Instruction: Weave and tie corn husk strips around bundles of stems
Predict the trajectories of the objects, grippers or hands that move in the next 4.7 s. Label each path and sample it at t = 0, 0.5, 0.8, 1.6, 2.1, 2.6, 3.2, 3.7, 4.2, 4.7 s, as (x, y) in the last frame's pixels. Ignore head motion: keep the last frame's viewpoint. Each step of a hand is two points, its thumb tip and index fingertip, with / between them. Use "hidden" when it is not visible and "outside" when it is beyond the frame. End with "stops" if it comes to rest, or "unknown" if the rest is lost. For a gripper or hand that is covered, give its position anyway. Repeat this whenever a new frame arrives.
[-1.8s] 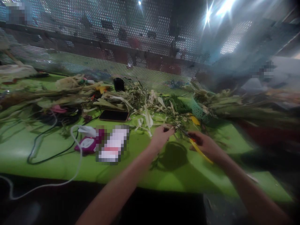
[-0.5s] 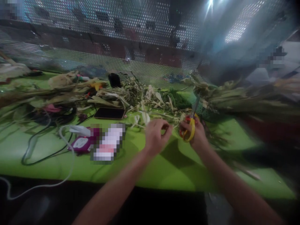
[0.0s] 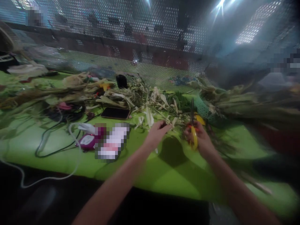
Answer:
yellow and red handled scissors: (193, 128) (199, 141) (200, 143) (196, 142) (199, 135) (183, 123) (185, 127) (189, 126) (188, 126) (185, 132)
small woven corn husk bundle: (172, 125) (171, 124) (172, 126) (171, 124) (169, 121) (169, 124) (173, 131) (162, 121) (163, 120) (166, 120)
left hand: (171, 125)/(170, 128) (170, 124)/(170, 128) (172, 126)/(170, 130) (172, 126)/(170, 130) (167, 122)/(165, 122) (173, 124)/(171, 125) (176, 134)/(176, 131) (162, 117)/(156, 118) (160, 116)/(155, 116) (165, 119)/(159, 119)
right hand: (182, 133)/(188, 124) (192, 146)/(189, 134) (192, 146)/(188, 136) (190, 148)/(186, 138) (190, 137)/(190, 132) (175, 122)/(179, 116) (178, 131)/(180, 122) (182, 126)/(181, 122) (181, 126)/(181, 123) (177, 129)/(175, 132)

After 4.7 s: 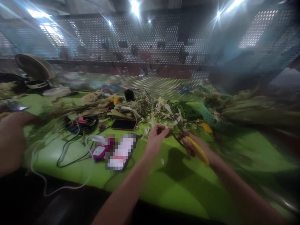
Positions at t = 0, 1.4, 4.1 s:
yellow and red handled scissors: (190, 141) (188, 141) (191, 154)
right hand: (182, 139)/(180, 141) (180, 139)/(182, 143) (189, 139)/(185, 133)

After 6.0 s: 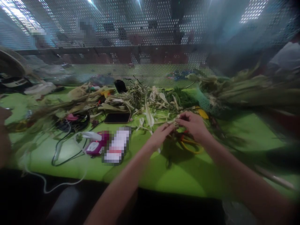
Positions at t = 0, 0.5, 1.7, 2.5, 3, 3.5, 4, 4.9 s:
small woven corn husk bundle: (175, 123) (169, 120) (169, 126) (169, 126) (167, 125) (168, 127) (167, 125) (171, 124)
left hand: (176, 126)/(175, 129) (168, 120)/(166, 121) (170, 123)/(164, 118) (169, 124)/(163, 120) (168, 122)/(162, 117) (170, 126)/(165, 120) (169, 123)/(165, 123) (172, 131)/(169, 129)
right hand: (174, 120)/(178, 120) (174, 120)/(174, 118) (170, 125)/(174, 128) (174, 126)/(176, 129) (170, 126)/(172, 129) (171, 129)/(175, 131) (168, 128)/(172, 131) (173, 122)/(175, 122)

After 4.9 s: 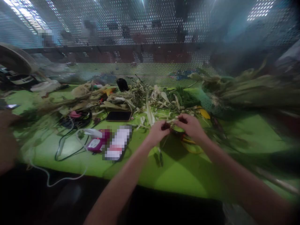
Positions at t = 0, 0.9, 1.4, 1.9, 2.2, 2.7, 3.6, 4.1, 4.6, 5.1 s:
small woven corn husk bundle: (172, 124) (172, 121) (171, 123) (171, 123) (169, 123) (166, 125) (167, 122) (167, 121) (167, 122) (163, 122)
left hand: (172, 130)/(169, 129) (171, 125)/(169, 126) (170, 122)/(169, 125) (171, 122)/(169, 122) (168, 120)/(165, 120) (167, 122)/(164, 126) (166, 118)/(165, 121) (166, 119)/(164, 121) (166, 119)/(163, 121) (162, 117)/(160, 121)
right hand: (173, 121)/(176, 121) (176, 118)/(177, 119) (172, 124)/(174, 124) (170, 125)/(173, 125) (167, 128)/(172, 126) (168, 131)/(168, 132) (168, 128)/(170, 129) (169, 127)/(171, 129) (169, 126)/(171, 128) (167, 131)/(171, 131)

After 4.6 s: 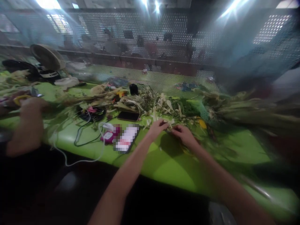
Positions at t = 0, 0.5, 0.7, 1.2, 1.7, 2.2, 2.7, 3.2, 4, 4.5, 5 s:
yellow and red handled scissors: (185, 145) (185, 145) (185, 145) (185, 145) (185, 145) (185, 145) (185, 145) (185, 145) (185, 145) (183, 142) (200, 141)
small woven corn husk bundle: (170, 126) (167, 126) (167, 126) (167, 126) (173, 124) (176, 126) (176, 125) (178, 125) (158, 97) hidden hidden
wide pale corn husk leaf: (155, 114) (155, 114) (155, 114) (155, 114) (155, 114) (155, 114) (155, 114) (155, 114) (155, 114) (158, 118) (170, 116)
left hand: (169, 124)/(167, 125) (167, 121)/(164, 125) (165, 120)/(164, 122) (169, 123)/(167, 124) (173, 128)/(172, 128) (175, 129)/(175, 131) (176, 129)/(175, 130) (176, 130)/(176, 128) (158, 100)/(158, 98) (155, 116)/(154, 117) (167, 117)/(166, 118)
right hand: (172, 130)/(173, 132) (169, 134)/(173, 134) (169, 132)/(171, 133) (168, 134)/(172, 135) (176, 126)/(178, 121) (177, 125)/(179, 126) (179, 124)/(180, 121) (182, 122)/(181, 122) (193, 133)/(191, 132) (186, 145)/(181, 141) (201, 141)/(200, 138)

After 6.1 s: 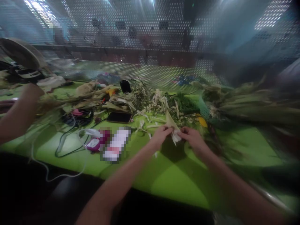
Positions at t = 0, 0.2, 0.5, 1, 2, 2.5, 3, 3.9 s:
wide pale corn husk leaf: (172, 128) (173, 127) (173, 126) (179, 131) (152, 116) (151, 116) (157, 113) (150, 118)
thin corn husk strip: hidden hidden hidden hidden (172, 125) (172, 123) (177, 123) (187, 122)
left hand: (175, 128)/(174, 130) (173, 126)/(173, 129) (170, 125)/(170, 128) (179, 132)/(174, 137) (157, 125)/(156, 121) (161, 123)/(160, 127) (146, 112)/(144, 118) (180, 135)/(175, 135)
right hand: (176, 132)/(179, 135) (176, 133)/(179, 138) (176, 134)/(179, 137) (182, 127)/(182, 130) (186, 127)/(184, 126) (185, 127)/(183, 126) (181, 128)/(179, 124) (179, 128)/(182, 132)

